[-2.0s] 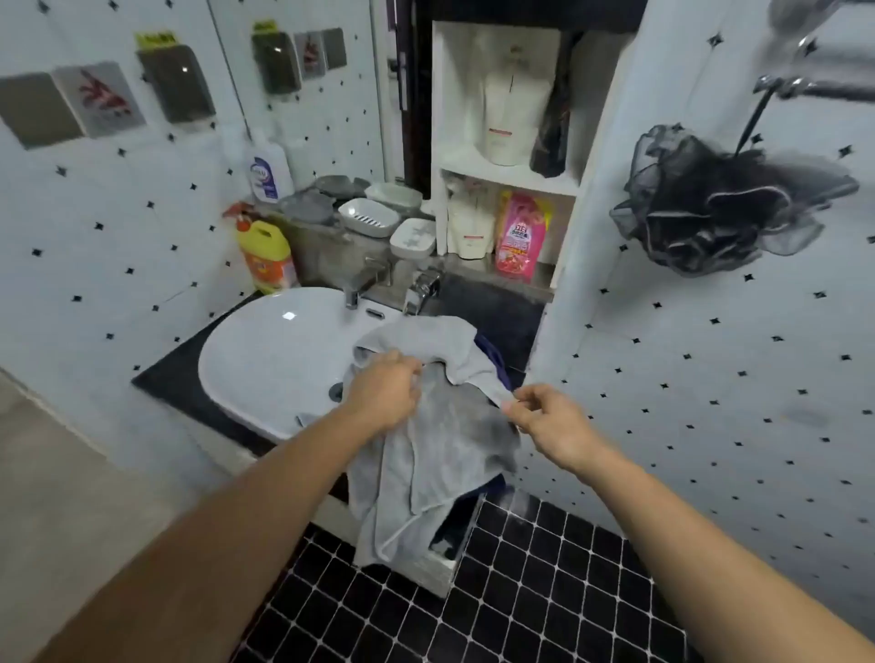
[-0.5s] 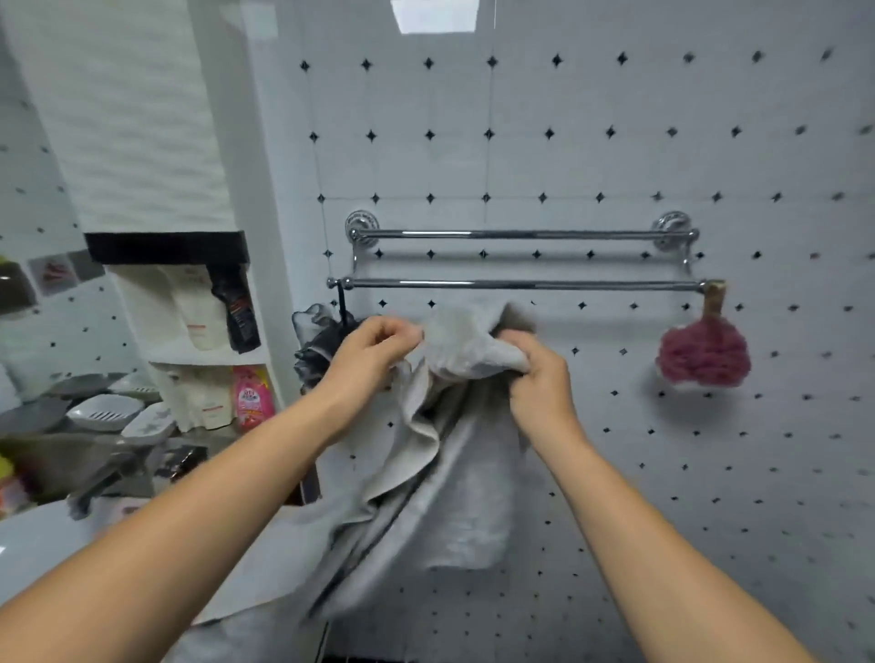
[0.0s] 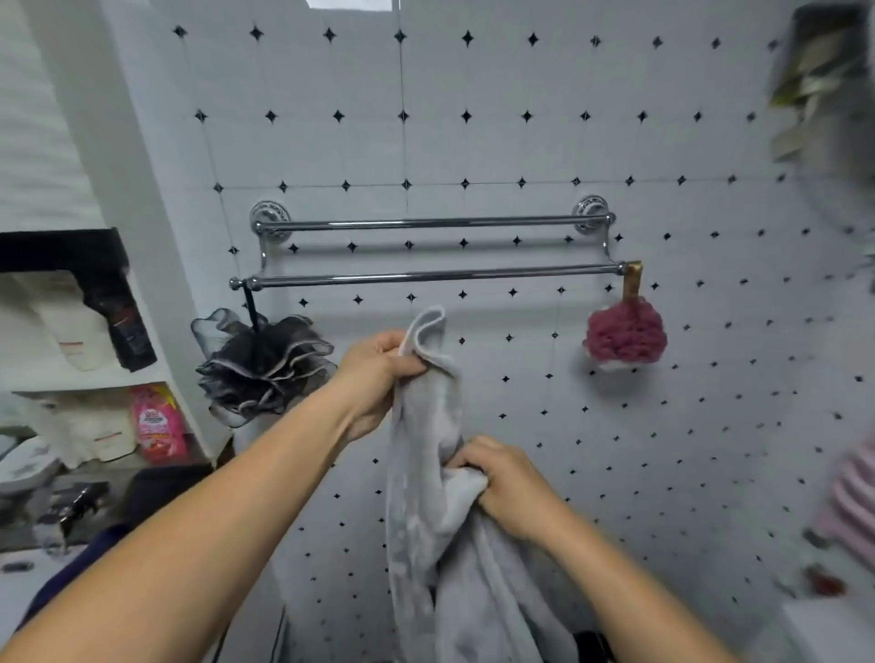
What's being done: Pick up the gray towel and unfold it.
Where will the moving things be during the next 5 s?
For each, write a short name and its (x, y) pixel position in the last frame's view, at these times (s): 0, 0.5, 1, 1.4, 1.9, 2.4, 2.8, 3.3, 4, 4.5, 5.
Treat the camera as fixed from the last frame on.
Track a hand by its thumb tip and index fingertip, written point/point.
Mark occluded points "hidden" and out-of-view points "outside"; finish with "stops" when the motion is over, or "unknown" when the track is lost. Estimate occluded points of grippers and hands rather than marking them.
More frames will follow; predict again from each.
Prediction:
gray towel: (444, 526) (451, 475) (446, 461) (470, 495) (471, 456) (454, 465) (453, 479) (432, 470) (442, 463) (432, 480) (438, 476)
left hand: (428, 373)/(431, 353) (446, 286)/(441, 281) (414, 256)/(409, 257) (398, 360)/(396, 364) (441, 371)/(463, 372) (421, 388)/(423, 385) (424, 370)/(442, 386) (416, 380)/(434, 392) (412, 378)/(437, 374) (411, 364)/(437, 366) (440, 373)/(451, 364)
right hand: (472, 485)/(448, 475) (459, 421)/(459, 414) (549, 499)/(546, 512) (502, 387)/(502, 369) (454, 368)/(463, 315) (492, 403)/(505, 406) (429, 381)/(426, 375) (432, 338)/(439, 345) (414, 338)/(418, 345) (422, 349)/(426, 360) (431, 344)/(435, 358)

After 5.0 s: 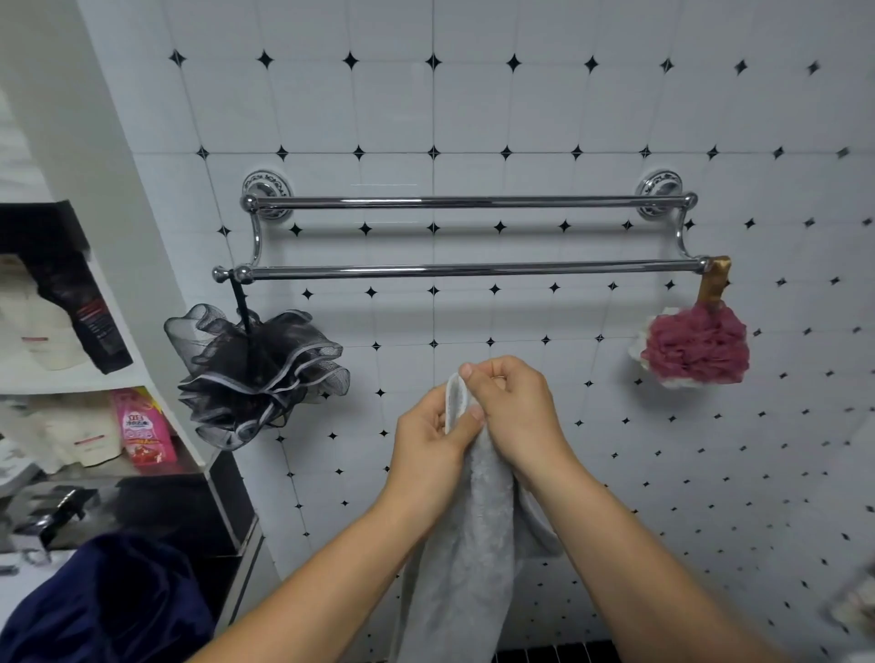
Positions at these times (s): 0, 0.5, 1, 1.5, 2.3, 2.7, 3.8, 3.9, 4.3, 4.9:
gray towel: (472, 540) (463, 507) (474, 505) (513, 530) (531, 560) (477, 557) (447, 534) (449, 540) (462, 528) (510, 505)
left hand: (476, 402)/(489, 389) (396, 303)/(415, 313) (362, 346)/(370, 348) (357, 415)/(401, 374) (320, 522)/(373, 507) (338, 481)/(367, 466) (319, 358)/(329, 361) (329, 362)/(340, 366) (350, 357)/(365, 361) (374, 404)/(387, 394)
right hand: (464, 362)/(468, 378) (540, 565)/(525, 560) (683, 451)/(669, 448) (673, 398)/(681, 394) (637, 402)/(638, 388) (633, 398)/(657, 400) (628, 441)/(639, 440) (616, 406)/(646, 412) (617, 379)/(622, 388) (637, 362)/(639, 356)

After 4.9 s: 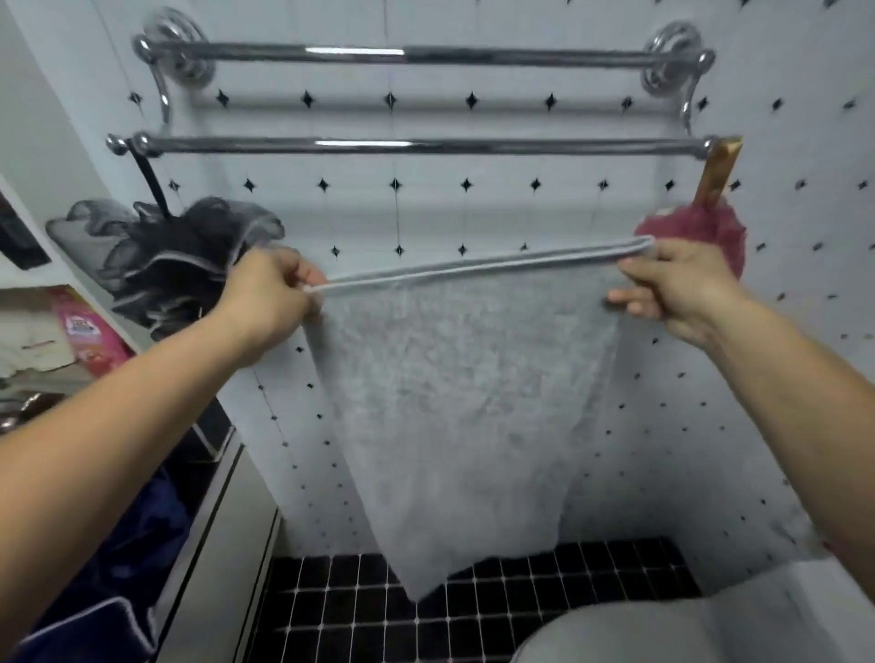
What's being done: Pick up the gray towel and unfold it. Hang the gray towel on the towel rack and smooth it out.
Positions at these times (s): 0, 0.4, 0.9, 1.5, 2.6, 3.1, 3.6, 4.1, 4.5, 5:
gray towel: (458, 410) (471, 316) (437, 189) (443, 114) (450, 165) (445, 209) (446, 219) (454, 233) (436, 222) (435, 239)
left hand: (312, 303)/(323, 290) (329, 226)/(337, 219) (312, 63)/(310, 57) (269, 9)/(287, 10) (318, 33)/(328, 75) (333, 154)/(311, 162) (346, 241)/(343, 264) (344, 260)/(340, 245) (334, 338)/(333, 336) (341, 403)/(336, 384)
right hand: (614, 263)/(617, 256) (593, 212)/(597, 215) (577, 90)/(587, 78) (650, 4)/(613, 32) (611, 52)/(584, 99) (566, 173)/(558, 188) (554, 244)/(539, 262) (570, 267)/(569, 272) (539, 346)/(539, 357) (515, 394)/(523, 385)

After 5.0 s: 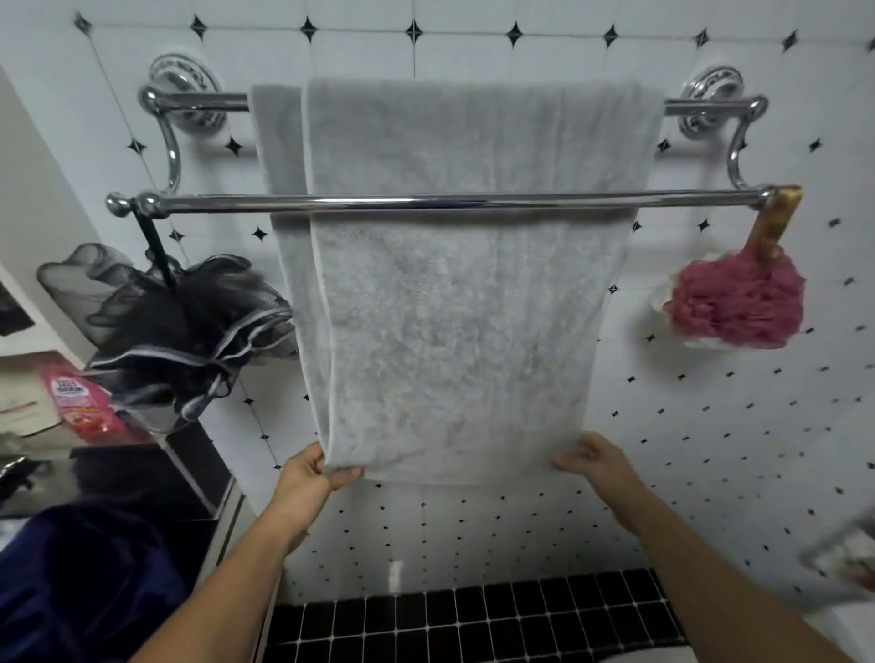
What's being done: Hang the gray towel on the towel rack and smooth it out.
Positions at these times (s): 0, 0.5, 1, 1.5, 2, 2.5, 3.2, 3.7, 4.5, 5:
gray towel: (458, 287) (469, 288) (470, 291) (477, 284) (457, 292) (461, 278) (467, 291) (476, 273) (453, 285) (471, 264)
left hand: (362, 471)/(355, 449) (348, 384)/(315, 367) (296, 133)/(290, 124) (329, 89)/(297, 98) (251, 79)/(249, 118) (259, 82)/(244, 119) (285, 107)/(272, 122) (295, 140)/(275, 145) (305, 112)/(300, 51) (372, 280)/(391, 255)
right hand: (549, 453)/(555, 441) (580, 332)/(594, 336) (673, 111)/(682, 105) (621, 111)/(653, 87) (617, 143)/(619, 133) (618, 118)/(647, 123) (641, 117)/(661, 121) (646, 162)/(665, 162) (610, 135)/(606, 86) (644, 235)/(628, 221)

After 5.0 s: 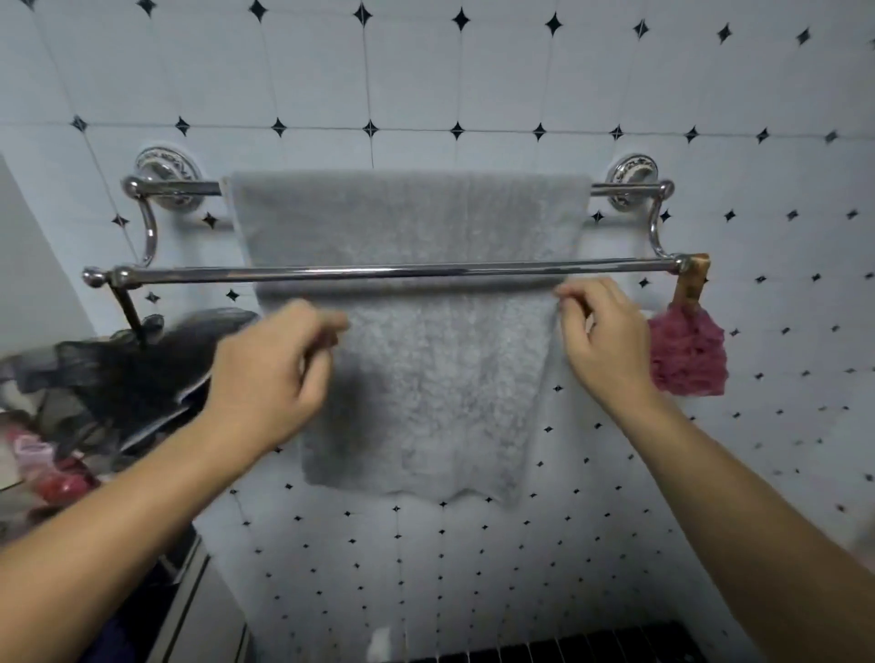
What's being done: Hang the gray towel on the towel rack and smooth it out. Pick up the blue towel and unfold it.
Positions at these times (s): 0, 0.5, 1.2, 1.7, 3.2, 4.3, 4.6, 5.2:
gray towel: (413, 328) (411, 320) (413, 318) (418, 320) (406, 352) stops
dark blue towel: (123, 636) (123, 636) (123, 636) (123, 636) outside outside outside outside
left hand: (320, 345)/(341, 322) (328, 359)/(306, 351) (310, 418)/(288, 431) (311, 470)/(289, 456) outside (581, 639)/(584, 570) (581, 524)/(589, 555) (561, 575)/(571, 563)
right hand: (571, 299)/(558, 286) (514, 361)/(518, 348) (518, 410)/(536, 410) (507, 454)/(523, 442) outside (553, 534)/(545, 541) outside/(652, 561) (593, 533)/(606, 570)

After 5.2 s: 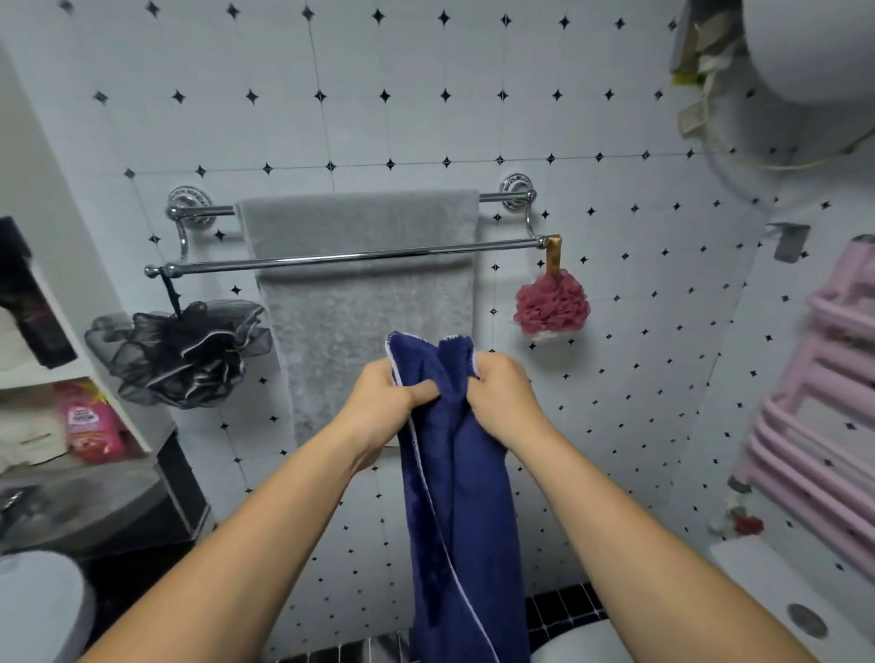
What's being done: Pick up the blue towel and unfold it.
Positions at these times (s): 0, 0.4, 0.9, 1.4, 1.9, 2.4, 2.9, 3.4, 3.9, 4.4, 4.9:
dark blue towel: (461, 506) (411, 502) (368, 469) (364, 559) (343, 525) (308, 521) (303, 518) (296, 494) (303, 494) (309, 491) (321, 506)
left hand: (442, 389)/(446, 380) (401, 351)/(403, 359) (289, 271)/(289, 266) (293, 411)/(303, 418) (329, 436)/(366, 441) (332, 443)/(367, 448) (348, 438)/(367, 429) (329, 396)/(341, 391) (247, 398)/(255, 395) (233, 390)/(236, 402) (230, 402)/(230, 420)
right hand: (469, 383)/(472, 394) (425, 364)/(436, 379) (469, 528)/(472, 525) (430, 452)/(432, 434) (362, 459)/(365, 407) (344, 455)/(345, 448) (341, 424)/(358, 425) (377, 613)/(365, 575) (480, 468)/(505, 461) (471, 445)/(483, 435) (473, 415)/(484, 410)

